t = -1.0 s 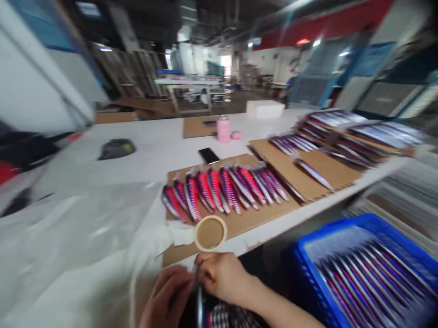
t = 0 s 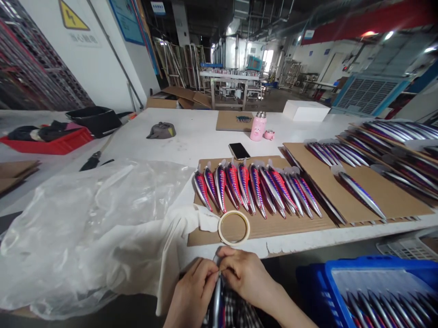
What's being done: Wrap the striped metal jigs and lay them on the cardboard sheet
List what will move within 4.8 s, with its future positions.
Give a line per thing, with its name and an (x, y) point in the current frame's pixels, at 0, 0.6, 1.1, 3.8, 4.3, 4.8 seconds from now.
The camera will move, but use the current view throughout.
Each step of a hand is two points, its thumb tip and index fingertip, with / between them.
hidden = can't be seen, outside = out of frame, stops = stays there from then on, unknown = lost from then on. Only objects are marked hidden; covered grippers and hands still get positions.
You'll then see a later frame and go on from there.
roll of masking tape: (234, 228) (234, 228) (234, 228) (234, 231) (243, 262) (262, 263)
left hand: (214, 271)/(216, 280) (212, 270)/(215, 271) (216, 273)/(222, 276) (209, 252)/(212, 233) unknown
right hand: (226, 271)/(221, 278) (222, 268)/(222, 282) (226, 269)/(219, 269) (235, 249)/(229, 253) (242, 287)/(234, 269) (255, 276)/(247, 285)

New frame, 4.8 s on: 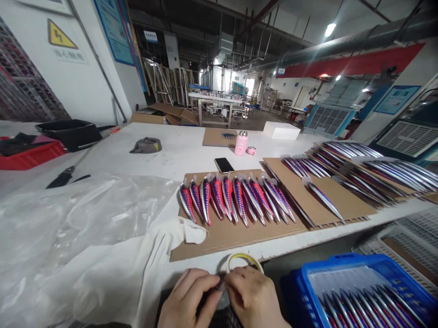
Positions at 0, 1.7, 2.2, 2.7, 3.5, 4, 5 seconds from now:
roll of masking tape: (244, 270) (225, 237) stops
striped metal jig: (324, 200) (315, 195) (200, 287) (205, 326) (210, 324) stops
right hand: (236, 281)/(229, 291) (320, 204)/(318, 202) unknown

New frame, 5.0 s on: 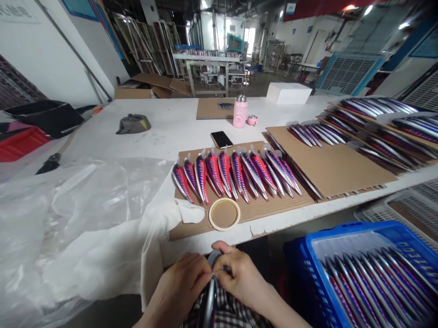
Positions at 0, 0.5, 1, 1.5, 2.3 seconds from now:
left hand: (206, 272)/(204, 282) (202, 272)/(203, 282) (202, 266)/(209, 261) (207, 273)/(212, 278) (205, 274)/(209, 282)
right hand: (222, 272)/(213, 280) (223, 276)/(213, 282) (220, 272)/(218, 284) (220, 273)/(216, 282) (216, 279)/(210, 281)

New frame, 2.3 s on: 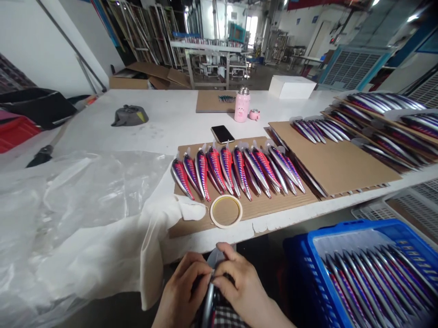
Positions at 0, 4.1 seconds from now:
roll of masking tape: (226, 211) (246, 250)
left hand: (207, 273)/(211, 280) (212, 271)/(216, 264)
right hand: (218, 277)/(212, 280) (239, 259)/(231, 271)

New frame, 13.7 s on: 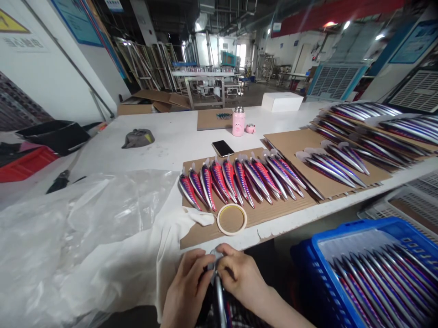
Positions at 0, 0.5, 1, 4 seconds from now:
roll of masking tape: (232, 220) (232, 220) (232, 220) (255, 253)
left hand: (206, 270)/(211, 262) (210, 272)/(213, 274) (209, 273)/(211, 277) (232, 271)/(232, 267)
right hand: (225, 270)/(219, 279) (225, 268)/(215, 263) (221, 269)/(216, 278) (247, 264)/(242, 270)

